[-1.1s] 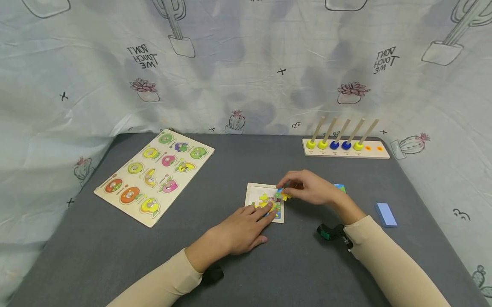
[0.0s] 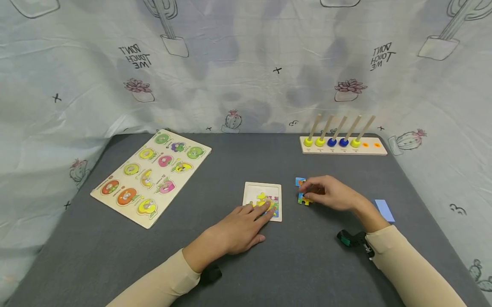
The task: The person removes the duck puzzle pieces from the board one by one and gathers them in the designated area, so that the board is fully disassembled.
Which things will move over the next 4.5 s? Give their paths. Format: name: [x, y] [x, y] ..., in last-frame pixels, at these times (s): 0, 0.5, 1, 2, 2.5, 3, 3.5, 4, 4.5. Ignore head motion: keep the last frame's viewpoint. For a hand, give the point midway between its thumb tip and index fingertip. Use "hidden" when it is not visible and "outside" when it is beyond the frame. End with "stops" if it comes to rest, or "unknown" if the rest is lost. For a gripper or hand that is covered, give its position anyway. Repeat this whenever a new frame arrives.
right hand: [301, 196] [299, 194] [299, 195] [284, 188] [271, 189] [260, 195] stops

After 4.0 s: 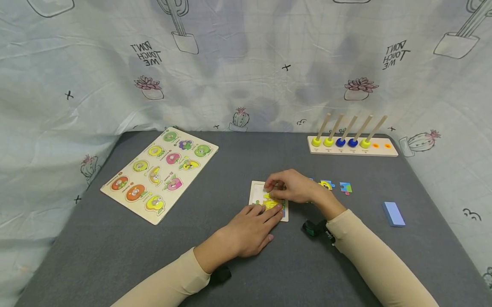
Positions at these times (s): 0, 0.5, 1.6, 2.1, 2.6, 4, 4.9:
yellow jigsaw piece: [270, 200] [269, 199] [269, 199] [270, 196] [279, 193] [327, 200] [328, 203]
right hand: [265, 194] [265, 193] [262, 193] [265, 189] [277, 186] [324, 193] [323, 197]

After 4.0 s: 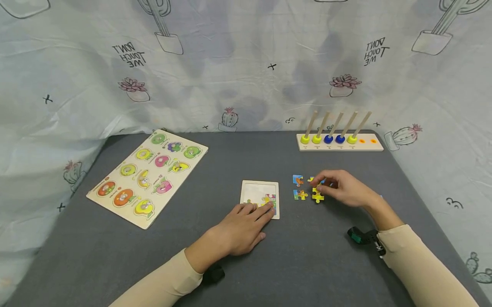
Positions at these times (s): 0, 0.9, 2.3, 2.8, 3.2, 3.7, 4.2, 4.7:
left hand: [269, 225] [268, 225] [270, 229] [265, 225] stops
right hand: [314, 189] [314, 193] [284, 184] [274, 185] [265, 190] [262, 193] stops

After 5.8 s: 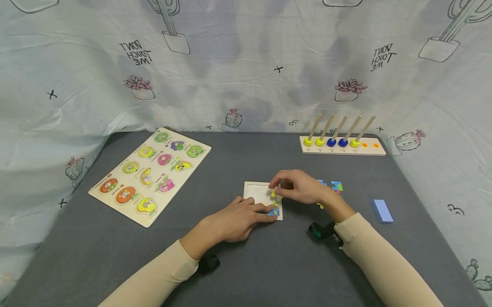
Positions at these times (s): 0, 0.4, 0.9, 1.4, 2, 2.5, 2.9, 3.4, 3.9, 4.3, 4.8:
yellow, pink and green jigsaw piece: [275, 196] [284, 193] [296, 193] [309, 194] [330, 196] [340, 204] stops
left hand: [266, 223] [266, 223] [267, 223] [266, 223] [266, 222] [265, 223] [266, 223] [267, 226] [269, 229] [270, 237] [273, 238]
right hand: [270, 192] [279, 190] [291, 189] [304, 190] [325, 193] [333, 200] [333, 200] [333, 200] [333, 197] [318, 195] [292, 190]

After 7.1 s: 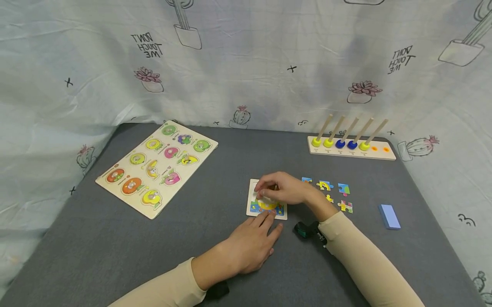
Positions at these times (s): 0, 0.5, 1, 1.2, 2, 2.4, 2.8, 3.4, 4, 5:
blue and green corner jigsaw piece: [255, 206] [255, 207] [256, 206] [256, 206] [256, 206] [257, 204] [267, 196] [293, 196] [307, 205] [310, 216]
right hand: [256, 194] [255, 197] [254, 196] [253, 197] [251, 201] [254, 198] [266, 192] [291, 190] [305, 198] [302, 207]

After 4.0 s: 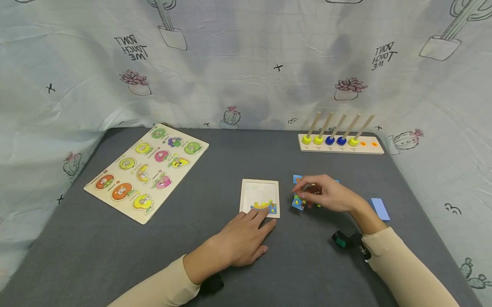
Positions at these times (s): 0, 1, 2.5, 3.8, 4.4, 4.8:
blue and green corner jigsaw piece: [298, 202] [301, 213] stops
left hand: [270, 237] [269, 237] [273, 239] [274, 244] stops
right hand: [296, 196] [294, 204] [287, 201] [259, 198] [253, 202] [253, 200]

